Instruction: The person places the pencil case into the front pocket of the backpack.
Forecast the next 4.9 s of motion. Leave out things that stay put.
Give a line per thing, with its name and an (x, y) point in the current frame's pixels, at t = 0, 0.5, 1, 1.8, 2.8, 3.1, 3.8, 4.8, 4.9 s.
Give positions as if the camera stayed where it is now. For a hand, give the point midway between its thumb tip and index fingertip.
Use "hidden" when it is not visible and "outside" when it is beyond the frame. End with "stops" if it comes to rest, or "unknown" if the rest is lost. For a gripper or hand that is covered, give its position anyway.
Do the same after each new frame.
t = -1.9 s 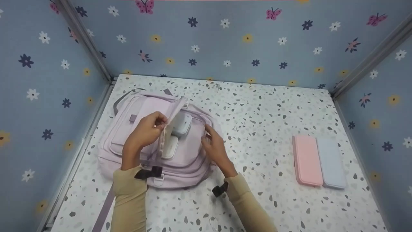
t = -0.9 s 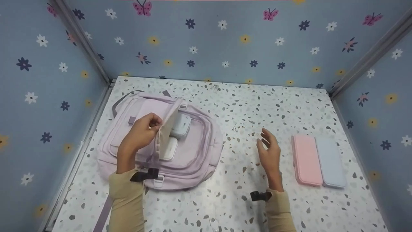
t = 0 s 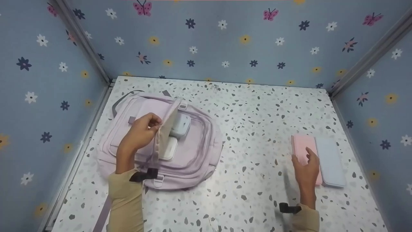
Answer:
pink pencil case: (306, 159) (306, 159) (306, 160) (307, 159) (305, 148) (302, 143) (283, 134) (246, 135) (242, 137)
right hand: (296, 148) (303, 158) (304, 164) (303, 168) (303, 158) (301, 155) (285, 148) (254, 148) (251, 149)

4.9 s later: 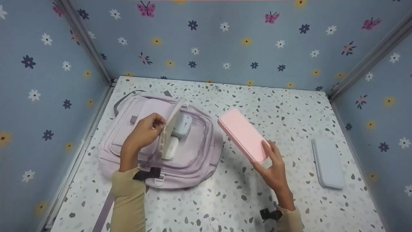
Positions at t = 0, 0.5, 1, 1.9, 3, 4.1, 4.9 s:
pink pencil case: (244, 136) (221, 144) (200, 155) (186, 151) (181, 146) (175, 145) (175, 145)
right hand: (252, 149) (232, 154) (214, 161) (196, 154) (190, 156) (199, 147) (238, 137)

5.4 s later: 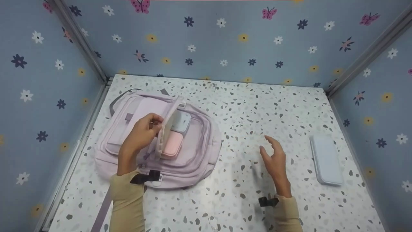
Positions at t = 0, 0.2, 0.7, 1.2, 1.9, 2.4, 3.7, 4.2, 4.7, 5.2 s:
light blue pencil case: (326, 160) (326, 160) (326, 160) (326, 160) (326, 160) (327, 160) (327, 157) (322, 149) (316, 144) (309, 139)
right hand: (258, 138) (267, 140) (286, 146) (297, 149) (320, 160) (327, 167) (328, 166) (322, 160) (316, 155) (311, 150)

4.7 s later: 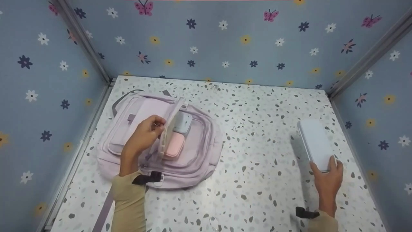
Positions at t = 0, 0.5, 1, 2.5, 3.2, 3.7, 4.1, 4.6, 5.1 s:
light blue pencil case: (317, 145) (310, 140) (296, 135) (269, 128) (254, 130) (236, 135) (218, 139) (205, 141) (200, 137)
left hand: (160, 123) (160, 122) (160, 122) (160, 123) (160, 122) (161, 122) (164, 123) (166, 124) (168, 124)
right hand: (318, 157) (312, 152) (300, 147) (278, 140) (264, 140) (247, 144) (231, 146) (218, 146) (209, 141)

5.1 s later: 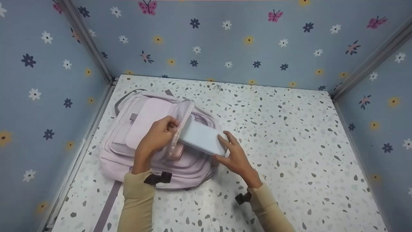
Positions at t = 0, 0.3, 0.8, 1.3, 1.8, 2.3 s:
left hand: (171, 125) (176, 126) (179, 127) (179, 127) (181, 127) (187, 126)
right hand: (212, 142) (203, 138) (195, 133) (203, 142) (195, 144) (191, 140)

